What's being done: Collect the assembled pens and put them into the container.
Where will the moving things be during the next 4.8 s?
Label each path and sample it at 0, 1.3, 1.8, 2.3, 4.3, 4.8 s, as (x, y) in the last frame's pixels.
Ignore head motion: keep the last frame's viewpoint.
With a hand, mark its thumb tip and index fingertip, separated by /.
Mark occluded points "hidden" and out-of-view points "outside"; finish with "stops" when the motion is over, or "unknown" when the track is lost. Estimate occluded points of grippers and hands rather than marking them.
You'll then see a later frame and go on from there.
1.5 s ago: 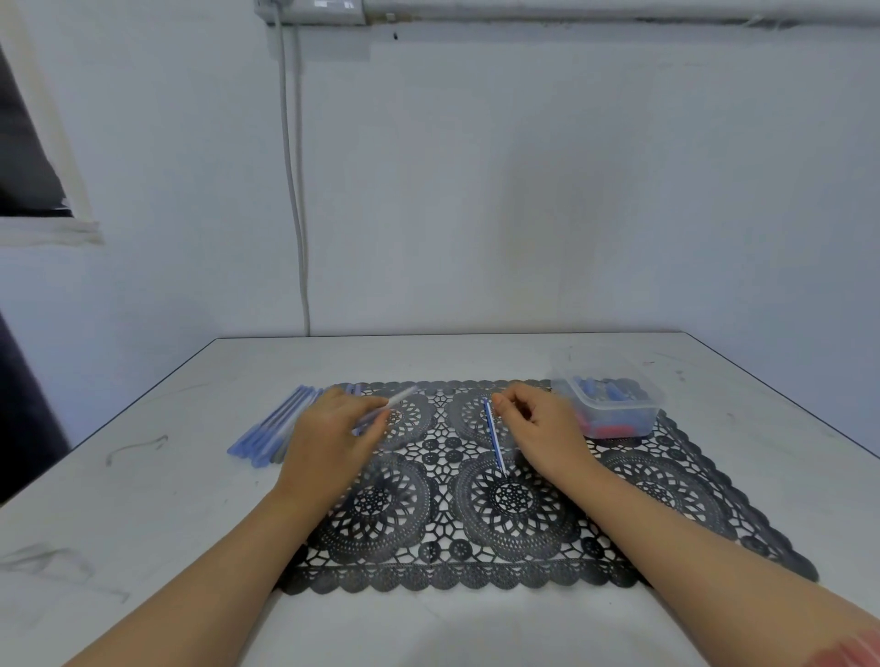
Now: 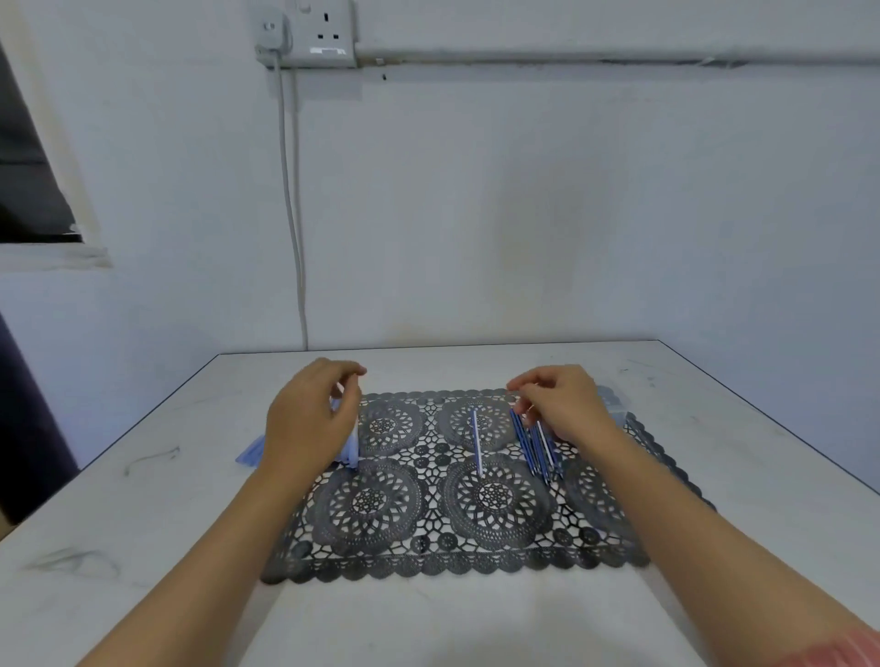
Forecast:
bunch of blue ink refills: (536, 443) (541, 439) (540, 440) (515, 418) hidden (576, 397)
left hand: (353, 373)/(363, 370) (552, 442)/(527, 436) (538, 451)/(520, 437) (484, 429)/(479, 423) unknown
right hand: (529, 391)/(510, 392) (531, 449)/(550, 442) (534, 451)/(555, 444) (554, 452)/(547, 444) unknown

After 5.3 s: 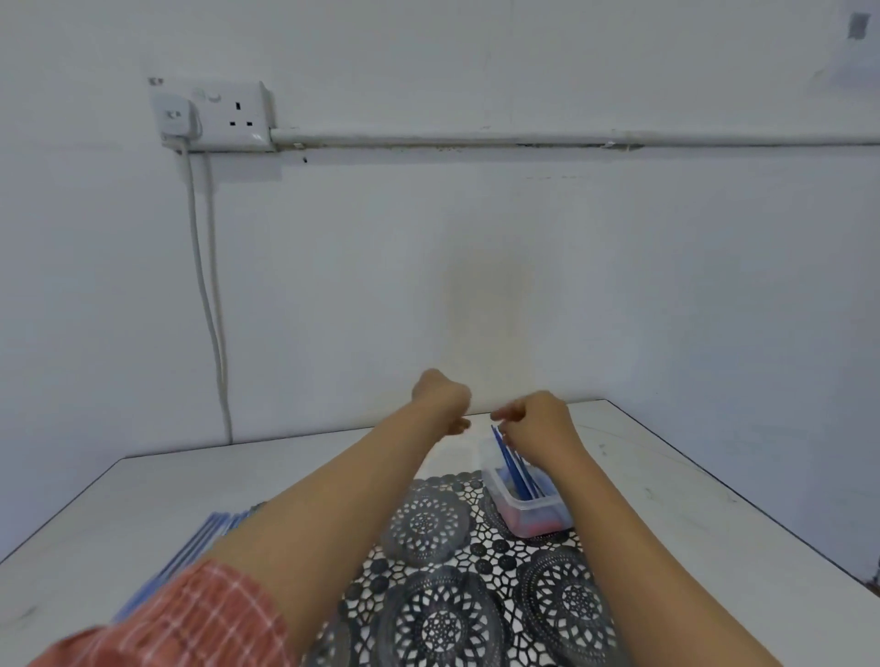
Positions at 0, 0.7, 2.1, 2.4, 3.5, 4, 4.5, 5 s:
translucent blue pen: (275, 550) (281, 552) (403, 555) (401, 561) (404, 577) stops
translucent blue pen: hidden (152, 598) (372, 575) (389, 589) (389, 578) stops
translucent blue pen: hidden hidden hidden hidden (271, 543) (340, 508) (442, 546) (421, 568)
translucent blue pen: hidden hidden hidden hidden (132, 600) (199, 534) (350, 588) (373, 589)
left hand: (460, 400)/(460, 403) (203, 527)/(190, 526) (397, 560)/(363, 570) (370, 567)/(363, 563) (134, 586)/(131, 585) (189, 540)/(190, 555) (361, 592)/(340, 583) (384, 590)/(373, 584)
right hand: (512, 426)/(494, 424) (274, 554)/(282, 556) (385, 571)/(408, 570) (391, 575)/(415, 565) (270, 566)/(264, 567) (348, 543)/(342, 546) (449, 573)/(455, 562) (425, 573)/(426, 579)

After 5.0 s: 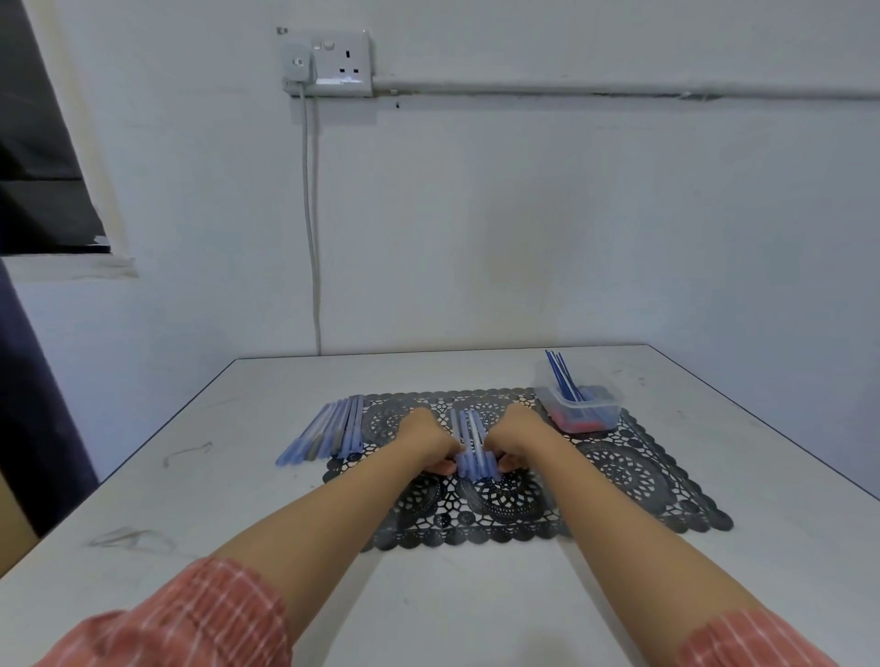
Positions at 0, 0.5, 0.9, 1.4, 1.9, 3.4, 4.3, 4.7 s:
translucent blue pen: hidden hidden (298, 437) (325, 393) (445, 440) (445, 437) hidden hidden
translucent blue pen: hidden hidden (355, 425) (390, 393) (488, 436) (497, 443) hidden hidden
translucent blue pen: hidden hidden hidden hidden hidden (307, 433) (430, 449) (430, 449)
translucent blue pen: hidden hidden hidden hidden hidden (351, 421) (446, 447) (441, 449)
left hand: (462, 453)/(451, 450) (374, 407)/(379, 414) (286, 432)/(288, 432) (303, 412)/(305, 412) (439, 448)/(433, 435) (290, 440)/(290, 431) (434, 448)/(423, 446) (392, 416)/(394, 422)
right hand: (493, 443)/(495, 446) (417, 413)/(408, 407) (364, 426)/(360, 430) (394, 415)/(393, 411) (489, 425)/(494, 425) (366, 424)/(361, 430) (450, 441)/(464, 439) (424, 416)/(428, 418)

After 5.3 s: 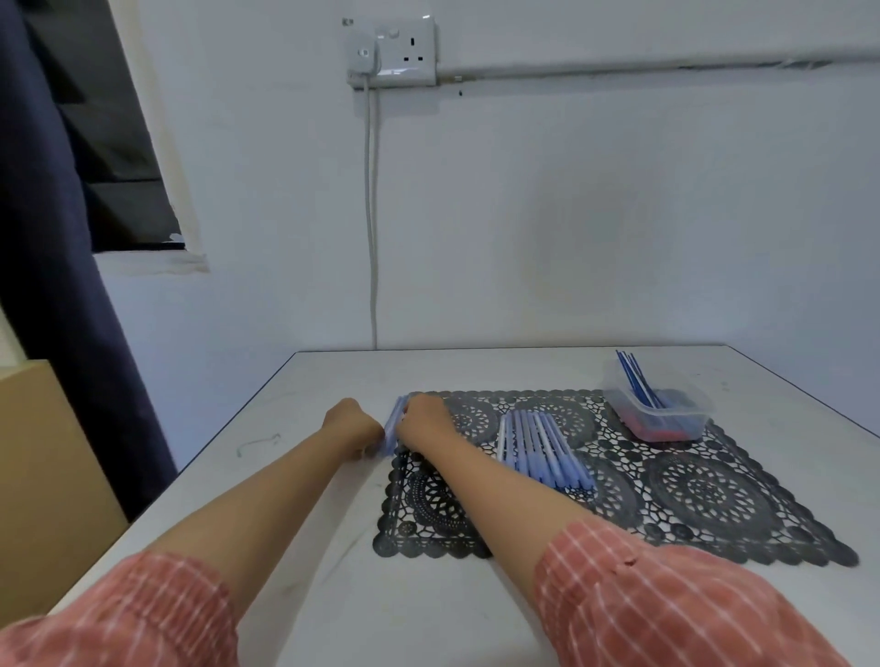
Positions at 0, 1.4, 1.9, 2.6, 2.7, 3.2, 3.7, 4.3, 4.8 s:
translucent grey-capped pen: (374, 441) (488, 451) (490, 450) (490, 450) (490, 450) hidden hidden hidden hidden
translucent grey-capped pen: (403, 424) (550, 447) (555, 448) (555, 448) (555, 448) hidden hidden hidden hidden
translucent blue pen: (392, 425) (392, 425) (400, 417) (462, 438) (461, 441) (481, 447) hidden hidden (474, 446)
left hand: (366, 454)/(367, 440) (485, 447)/(482, 456) (395, 421)/(385, 436) (458, 455)/(453, 465) (460, 459)/(457, 468) (513, 447)/(495, 417) (536, 492)/(537, 434) (536, 480)/(534, 430) (440, 429)/(435, 407)
right hand: (402, 422)/(410, 414) (551, 452)/(549, 445) (591, 428)/(573, 417) (600, 446)/(572, 415) (600, 446)/(572, 415) (585, 425)/(568, 400) (536, 486)/(533, 424) (530, 472)/(529, 423) (648, 425)/(652, 396)

